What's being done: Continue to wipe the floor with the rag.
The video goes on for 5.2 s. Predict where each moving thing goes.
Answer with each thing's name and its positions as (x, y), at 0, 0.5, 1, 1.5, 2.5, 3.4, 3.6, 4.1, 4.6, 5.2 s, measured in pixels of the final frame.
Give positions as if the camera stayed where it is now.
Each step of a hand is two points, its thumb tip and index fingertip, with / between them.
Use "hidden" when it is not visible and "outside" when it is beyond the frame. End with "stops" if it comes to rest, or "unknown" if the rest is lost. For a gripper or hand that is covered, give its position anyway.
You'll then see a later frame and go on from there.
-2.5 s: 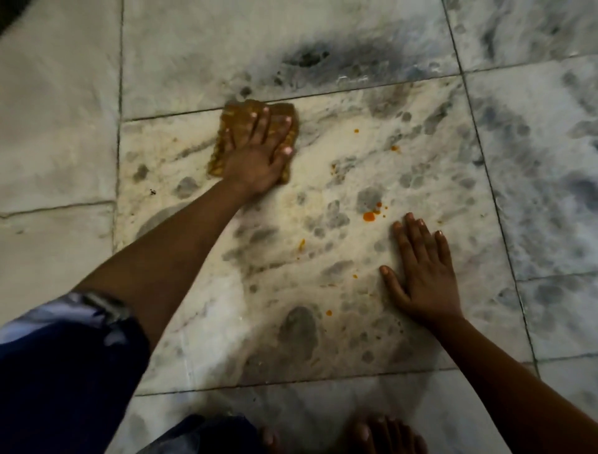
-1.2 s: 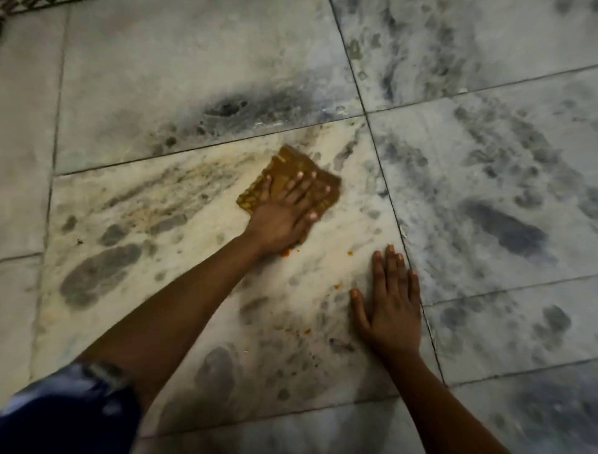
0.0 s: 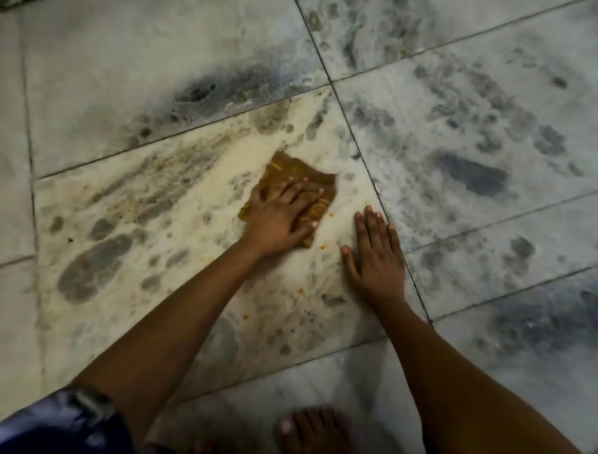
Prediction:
mustard-yellow patterned rag: (289, 198) (326, 231) (314, 223) (279, 185) (248, 290) (149, 263) (125, 360) (102, 351) (191, 275) (210, 279)
left hand: (319, 223)/(321, 190) (358, 250)/(360, 216) (349, 235)/(344, 204) (307, 186)/(300, 160) (279, 282)/(258, 255) (177, 258)/(163, 230) (151, 365)/(152, 325) (131, 345)/(118, 311) (217, 289)/(223, 256) (241, 295)/(247, 259)
right hand: (345, 247)/(359, 215) (362, 271)/(377, 235) (361, 260)/(375, 227) (351, 252)/(364, 217) (317, 254)/(326, 221) (308, 258)/(325, 221) (307, 259)/(323, 222) (308, 258)/(324, 221) (322, 264)/(337, 225) (336, 270)/(346, 232)

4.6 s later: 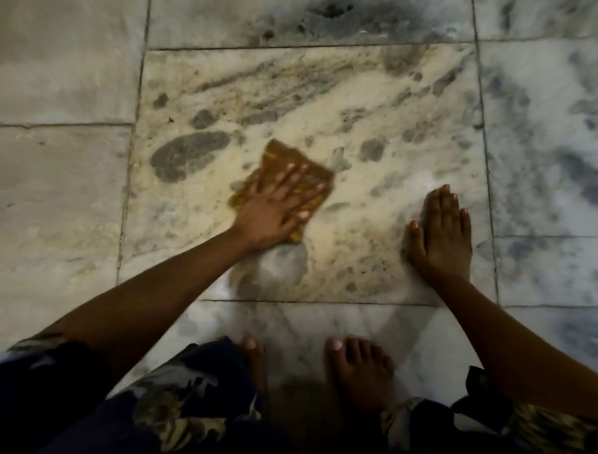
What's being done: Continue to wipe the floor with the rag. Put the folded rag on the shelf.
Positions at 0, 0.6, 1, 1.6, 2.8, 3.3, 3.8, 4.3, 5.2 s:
mustard-yellow patterned rag: (283, 190) (301, 200) (360, 223) (345, 228) (211, 154) (261, 235) (213, 188) (196, 130) hidden
left hand: (305, 212)/(317, 182) (325, 225)/(340, 193) (382, 253)/(398, 229) (374, 258)/(385, 225) (235, 158)/(222, 124) (264, 243)/(271, 206) (187, 165)/(220, 157) (159, 110)/(201, 105) unknown
right hand: (414, 221)/(436, 190) (421, 231)/(440, 200) (426, 230)/(440, 200) (419, 230)/(440, 199) (378, 220)/(392, 189) (362, 211)/(374, 177) (322, 178)/(330, 149) (276, 126)/(288, 105) unknown

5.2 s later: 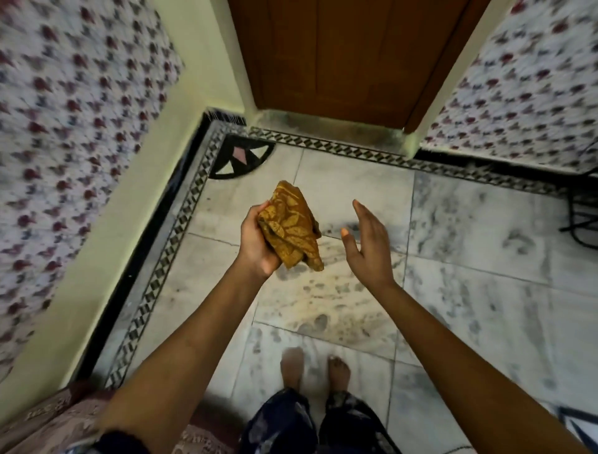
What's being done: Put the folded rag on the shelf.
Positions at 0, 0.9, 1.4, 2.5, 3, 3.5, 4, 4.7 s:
mustard-yellow patterned rag: (291, 226) (291, 155) (310, 86) outside outside (328, 95) (378, 188) (503, 57)
left hand: (268, 204)/(298, 203) (246, 124)/(302, 132) (324, 111)/(309, 73) unknown
right hand: (344, 227)/(353, 203) (323, 177)/(313, 138) (348, 70)/(309, 84) (519, 21)/(468, 52) (446, 45)/(423, 41) outside outside/(402, 46) (516, 117)/(413, 139)

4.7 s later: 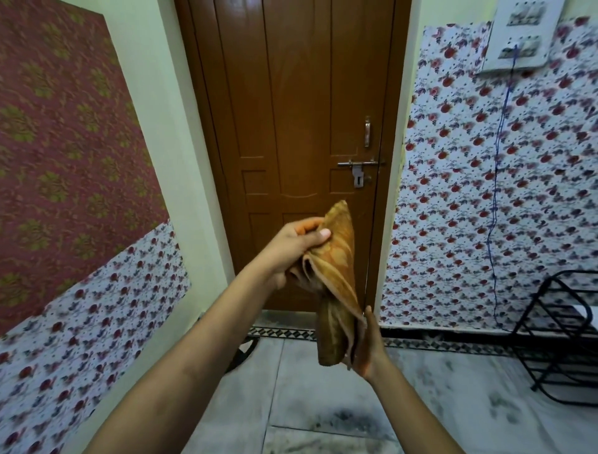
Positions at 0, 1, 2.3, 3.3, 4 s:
mustard-yellow patterned rag: (336, 284) (303, 329) (305, 330) (378, 390) (586, 353)
left hand: (329, 232)/(335, 224) (300, 302)/(311, 297) (293, 298)/(298, 310) (362, 363)/(363, 363) (562, 328)/(557, 325)
right hand: (359, 298)/(332, 312) (313, 288)/(292, 303) (317, 311)/(314, 309) (392, 372)/(388, 373) outside/(591, 339)

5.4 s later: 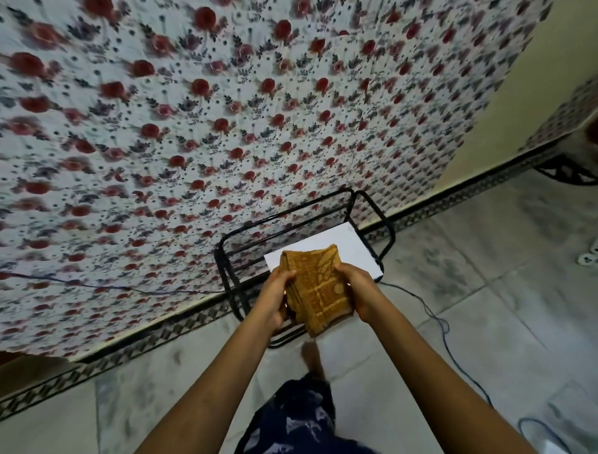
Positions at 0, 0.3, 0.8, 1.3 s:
mustard-yellow patterned rag: (316, 286) (316, 250) stops
left hand: (294, 273)/(297, 269) (297, 240)/(299, 235) (299, 246)/(300, 247) (303, 256)/(299, 253)
right hand: (336, 266)/(329, 270) (330, 232)/(324, 235) (323, 237)/(318, 241) (329, 242)/(326, 243)

